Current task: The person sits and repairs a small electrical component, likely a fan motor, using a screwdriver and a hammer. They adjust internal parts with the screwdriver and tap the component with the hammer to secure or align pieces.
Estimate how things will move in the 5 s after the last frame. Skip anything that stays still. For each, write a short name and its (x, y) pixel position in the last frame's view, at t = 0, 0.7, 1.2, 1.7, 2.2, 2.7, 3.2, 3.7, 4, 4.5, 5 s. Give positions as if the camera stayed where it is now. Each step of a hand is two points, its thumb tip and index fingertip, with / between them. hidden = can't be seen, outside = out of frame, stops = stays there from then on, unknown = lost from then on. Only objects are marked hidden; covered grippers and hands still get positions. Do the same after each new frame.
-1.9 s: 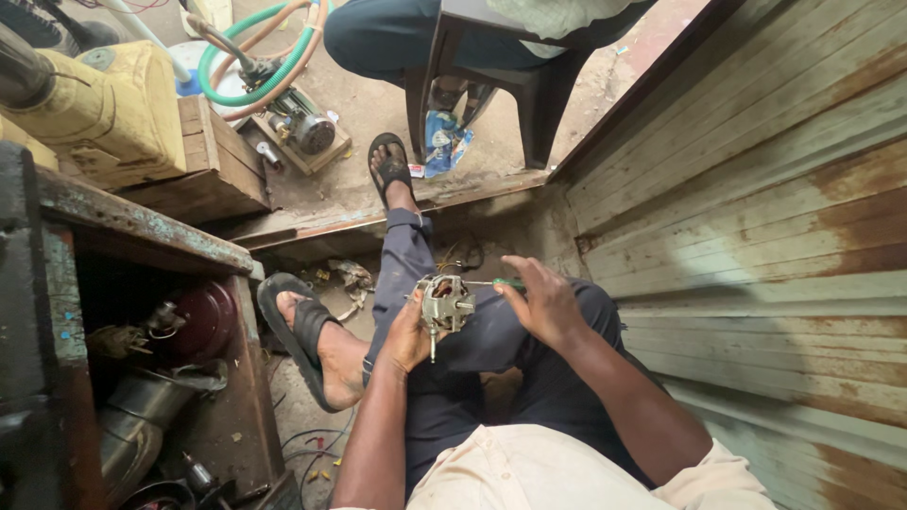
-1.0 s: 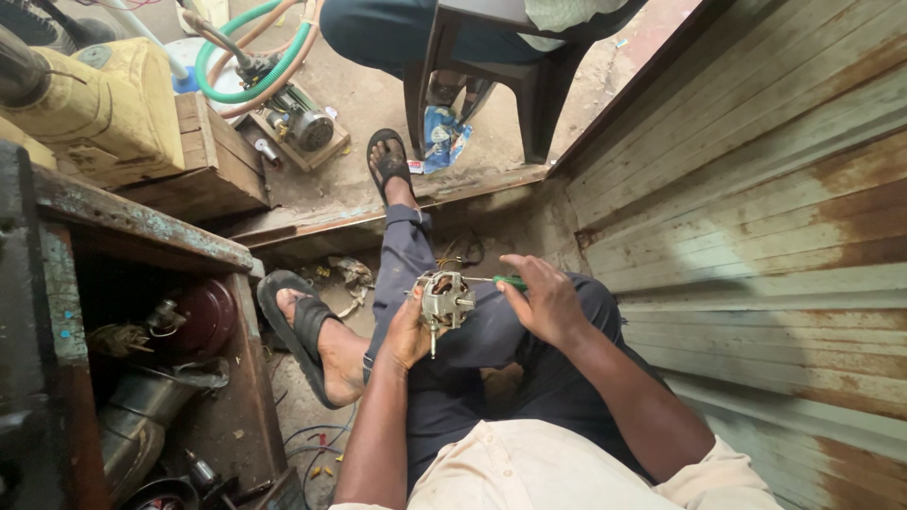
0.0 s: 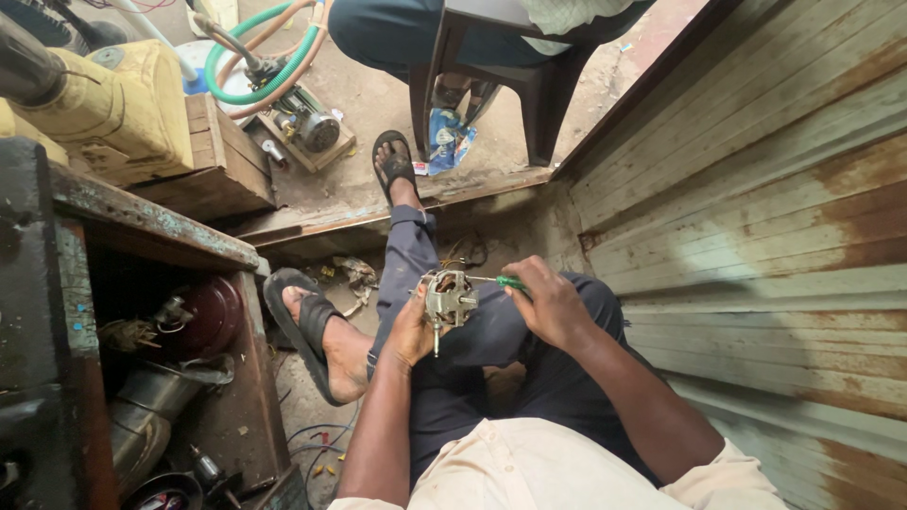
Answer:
green-handled screwdriver: (499, 280) (496, 279) (501, 281) (502, 280) (506, 285) (507, 283) (500, 281) (499, 287) (513, 274) (519, 273) (525, 279)
right hand: (510, 290)/(508, 269) (507, 288)/(505, 268) (506, 284)/(513, 273) (510, 287)/(518, 277) (530, 295)/(520, 283) (522, 292)/(528, 284) (500, 285)/(506, 266) (509, 290)/(516, 274) (523, 274)/(538, 256) (528, 275)/(541, 258) (537, 283)/(552, 266)

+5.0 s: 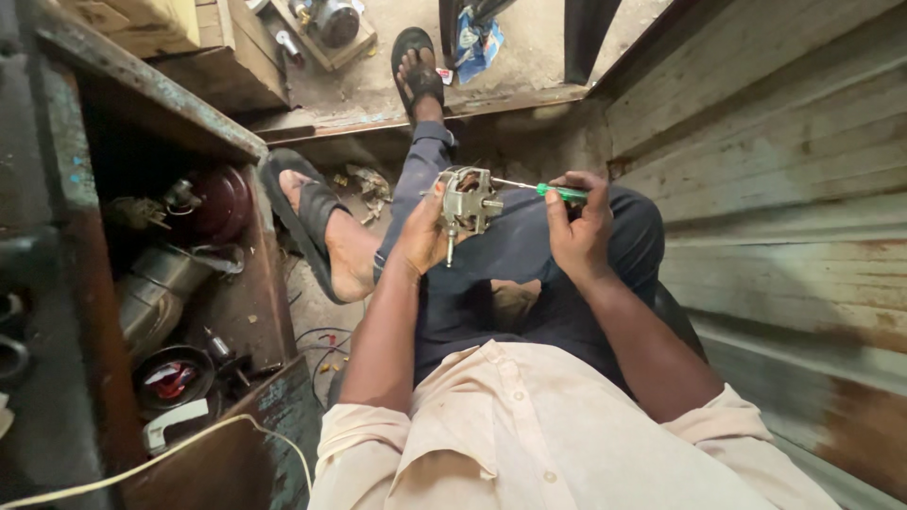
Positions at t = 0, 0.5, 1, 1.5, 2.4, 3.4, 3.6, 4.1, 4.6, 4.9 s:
green-handled screwdriver: (540, 188) (536, 185) (518, 189) (522, 186) (528, 194) stops
right hand: (553, 194)/(571, 176) (549, 192)/(564, 167) (526, 198)/(531, 180) (530, 194)/(543, 171) (546, 196)/(554, 179) (543, 206)/(561, 171) stops

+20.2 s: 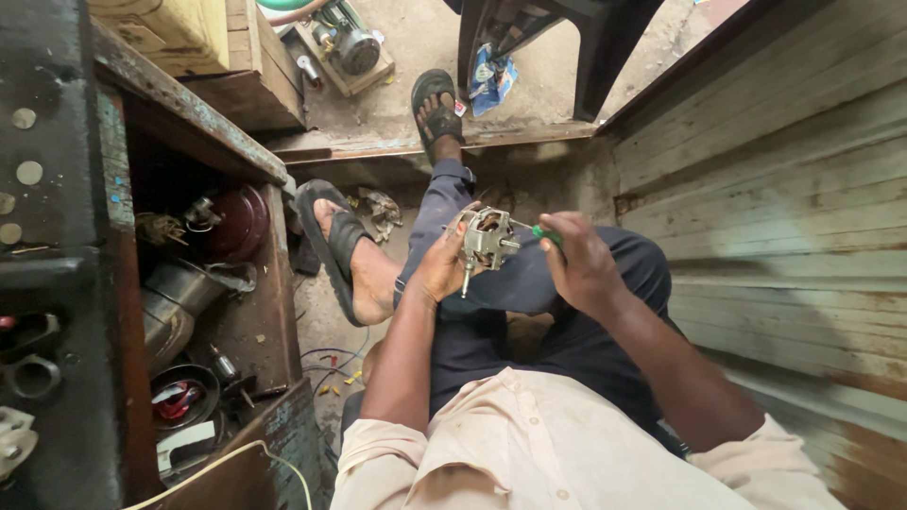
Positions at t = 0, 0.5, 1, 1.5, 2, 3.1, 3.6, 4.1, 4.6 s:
green-handled screwdriver: (534, 229) (542, 223) (540, 220) (539, 220) (539, 224) (519, 240) (519, 248) stops
right hand: (547, 244)/(551, 217) (545, 220)/(556, 213) (544, 221)/(557, 196) (544, 226)/(561, 199) (546, 231)/(562, 200) (529, 250)/(543, 221) (527, 261)/(538, 237) (524, 259)/(532, 241) (525, 260)/(532, 243)

